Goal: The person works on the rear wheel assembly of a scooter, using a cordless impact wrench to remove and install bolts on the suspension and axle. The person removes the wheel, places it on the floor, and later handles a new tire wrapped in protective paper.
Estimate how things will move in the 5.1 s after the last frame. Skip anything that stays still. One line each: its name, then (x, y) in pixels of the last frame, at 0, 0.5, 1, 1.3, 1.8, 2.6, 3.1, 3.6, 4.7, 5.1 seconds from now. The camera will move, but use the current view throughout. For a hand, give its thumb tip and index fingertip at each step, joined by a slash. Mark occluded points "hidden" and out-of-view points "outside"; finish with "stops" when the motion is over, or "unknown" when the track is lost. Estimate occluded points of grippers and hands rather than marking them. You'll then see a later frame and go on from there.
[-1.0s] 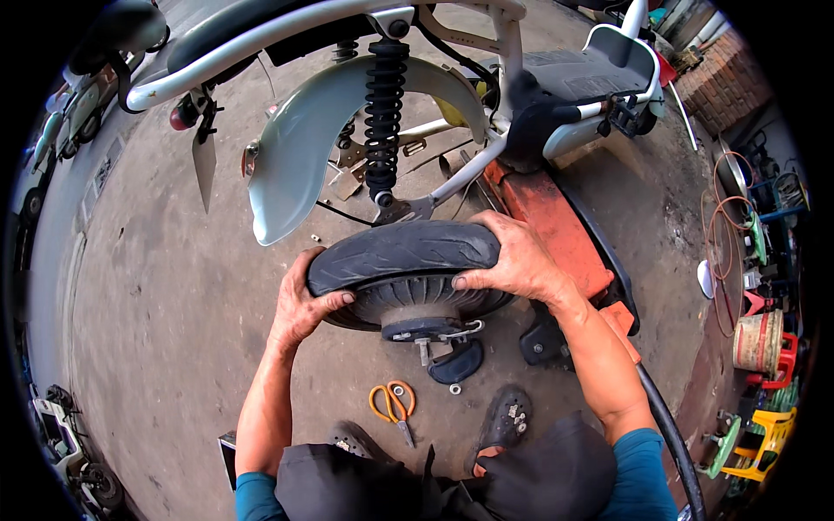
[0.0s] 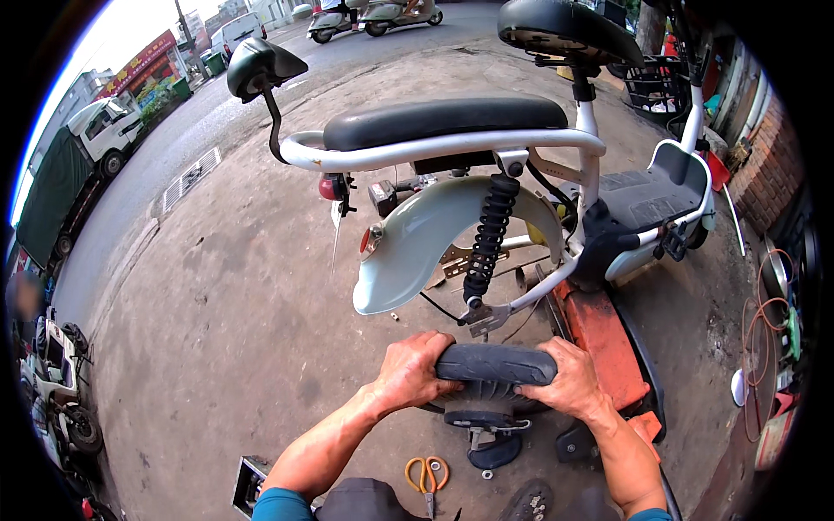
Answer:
black scooter wheel with hub motor: (487, 384) (485, 367) (481, 354) stops
left hand: (457, 389)/(452, 344) (452, 366)/(432, 315) (434, 344)/(425, 303) (423, 336)/(411, 304) (386, 326)/(381, 314) (380, 406)/(376, 401) (249, 494)/(252, 483) unknown
right hand: (522, 391)/(538, 353) (521, 375)/(535, 322) (516, 352)/(528, 306) (523, 358)/(535, 306) (561, 323)/(562, 302) (494, 442)/(501, 427) outside unknown

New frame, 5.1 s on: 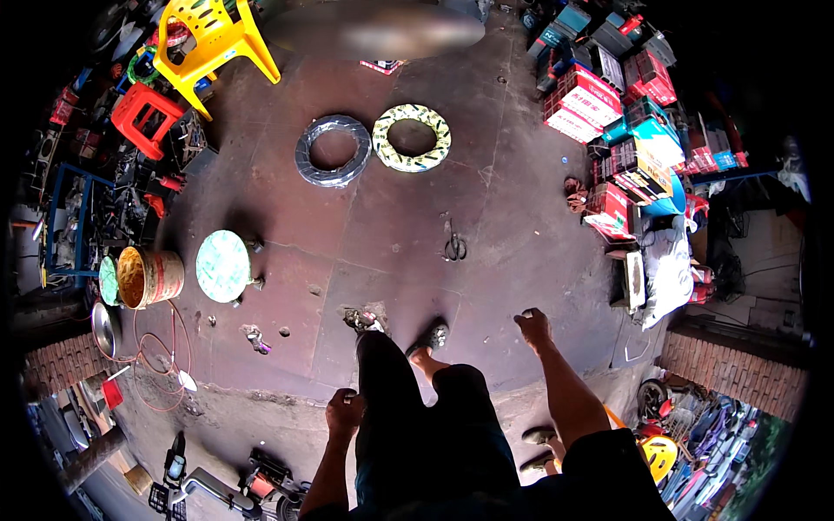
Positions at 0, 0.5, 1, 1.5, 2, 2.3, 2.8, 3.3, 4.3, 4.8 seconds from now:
tire in yellow printed wrapping: (412, 138) (412, 138) (406, 141) (426, 194) (441, 452) (425, 513) outside (399, 477) (406, 480) (425, 513)
large black scissors: (453, 242) (453, 242) (454, 244) (466, 263) (518, 426) (493, 497) outside (455, 458) (436, 455) (450, 444)
left hand: (359, 396)/(354, 393) (463, 274)/(457, 274) (463, 256)/(452, 253) (471, 258)/(475, 260) (501, 438)/(490, 432) (482, 498)/(478, 490) outside/(454, 520) (448, 458)/(457, 455) (435, 460)/(435, 456) (442, 447)/(445, 444)
right hand: (514, 318)/(524, 314) (453, 185)/(457, 173) (426, 172)/(414, 153) (427, 182)/(423, 180) (399, 425)/(410, 430) (371, 486)/(387, 484) outside/(376, 511) (410, 454)/(404, 467) (428, 462)/(415, 467) (415, 513)/(416, 508)

